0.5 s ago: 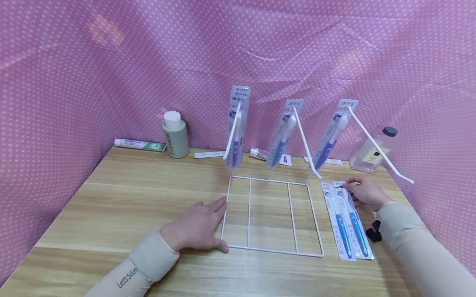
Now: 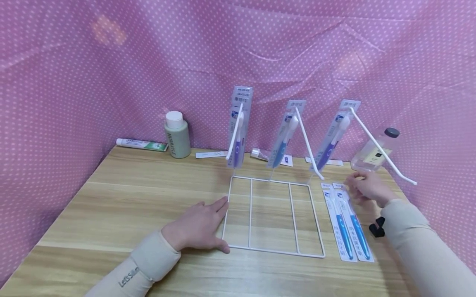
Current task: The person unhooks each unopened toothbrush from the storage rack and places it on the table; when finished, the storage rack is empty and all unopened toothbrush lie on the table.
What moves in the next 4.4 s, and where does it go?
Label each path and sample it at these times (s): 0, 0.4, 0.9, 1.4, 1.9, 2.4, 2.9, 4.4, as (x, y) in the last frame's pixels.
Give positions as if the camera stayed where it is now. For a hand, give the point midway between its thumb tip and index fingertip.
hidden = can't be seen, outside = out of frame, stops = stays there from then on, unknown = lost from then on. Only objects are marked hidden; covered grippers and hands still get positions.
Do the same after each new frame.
packaged purple toothbrush: (334, 136) (334, 136) (334, 136) (333, 137) (331, 137) (349, 166) (359, 192) (424, 226)
right hand: (344, 178) (361, 126) (356, 94) (345, 103) (350, 110) (366, 135) (385, 157) (430, 165)

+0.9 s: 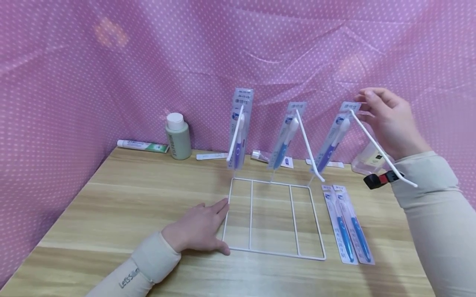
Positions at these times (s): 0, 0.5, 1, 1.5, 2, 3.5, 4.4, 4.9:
packaged purple toothbrush: (335, 138) (333, 138) (332, 139) (349, 167) (360, 194) (425, 229) (390, 218) (374, 220)
right hand: (357, 96) (346, 105) (351, 112) (367, 137) (386, 159) (430, 167) (376, 176) (361, 183)

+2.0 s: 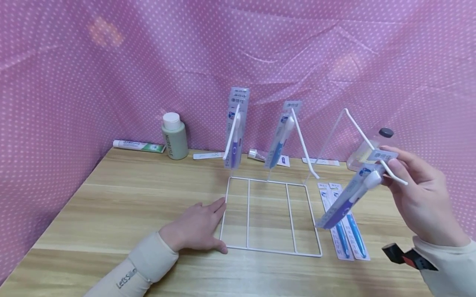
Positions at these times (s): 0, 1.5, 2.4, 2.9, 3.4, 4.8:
packaged purple toothbrush: (354, 191) (417, 224) (384, 215) (369, 216) (363, 219) (371, 244)
right hand: (379, 156) (422, 163) (370, 173) (356, 180) (347, 184) (306, 136)

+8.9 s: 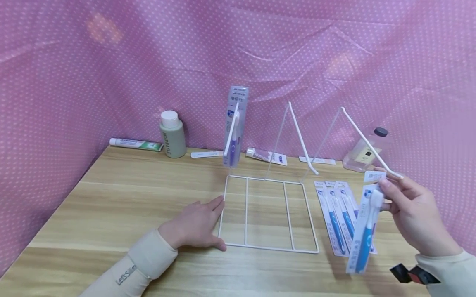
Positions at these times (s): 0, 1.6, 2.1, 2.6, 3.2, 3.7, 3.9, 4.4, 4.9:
packaged blue toothbrush: (366, 224) (370, 213) (369, 211) stops
left hand: (222, 223) (223, 222) (223, 222) (223, 222) (223, 221) (223, 221) (223, 221) (225, 213) (220, 104)
right hand: (373, 177) (358, 181) unknown

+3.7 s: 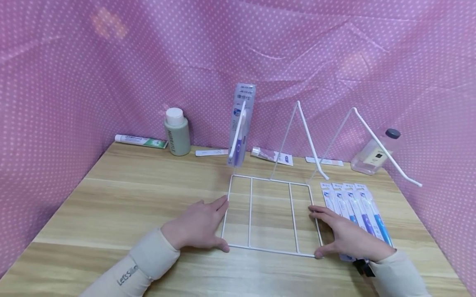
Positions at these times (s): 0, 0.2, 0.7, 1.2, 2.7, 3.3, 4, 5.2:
packaged purple toothbrush: (239, 131) (239, 131) (239, 131) (239, 131) (235, 159) (230, 188) (212, 204) (193, 192)
left hand: (226, 224) (226, 224) (228, 216) (226, 105) (225, 129) (222, 150) (202, 154) (193, 151)

